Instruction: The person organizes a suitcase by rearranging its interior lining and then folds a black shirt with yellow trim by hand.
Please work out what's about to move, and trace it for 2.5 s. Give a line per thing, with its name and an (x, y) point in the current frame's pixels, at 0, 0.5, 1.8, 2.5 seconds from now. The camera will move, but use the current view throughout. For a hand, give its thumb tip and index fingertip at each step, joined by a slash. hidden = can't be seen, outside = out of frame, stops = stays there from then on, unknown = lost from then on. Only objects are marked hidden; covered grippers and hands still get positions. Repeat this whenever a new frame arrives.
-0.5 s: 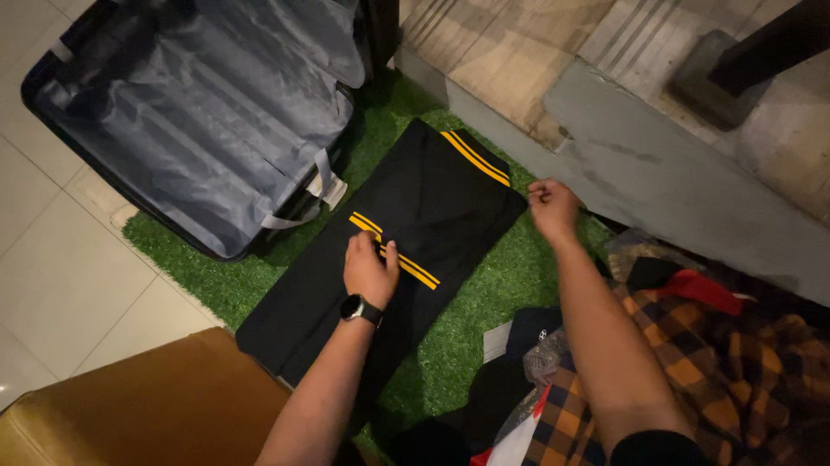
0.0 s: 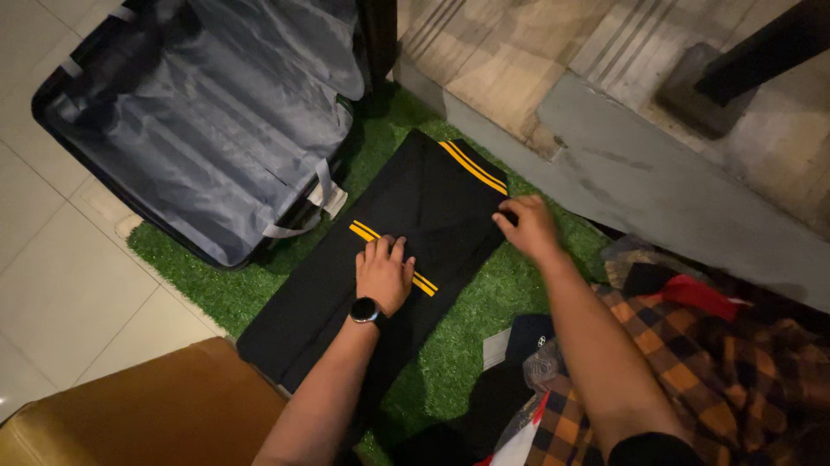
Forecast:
left hand: (411, 261)/(402, 238) (378, 317)/(368, 295) (341, 322)/(339, 318) (397, 255)/(389, 254)
right hand: (500, 215)/(506, 209) (490, 217)/(496, 210) (454, 305)/(464, 296) (504, 210)/(508, 201)

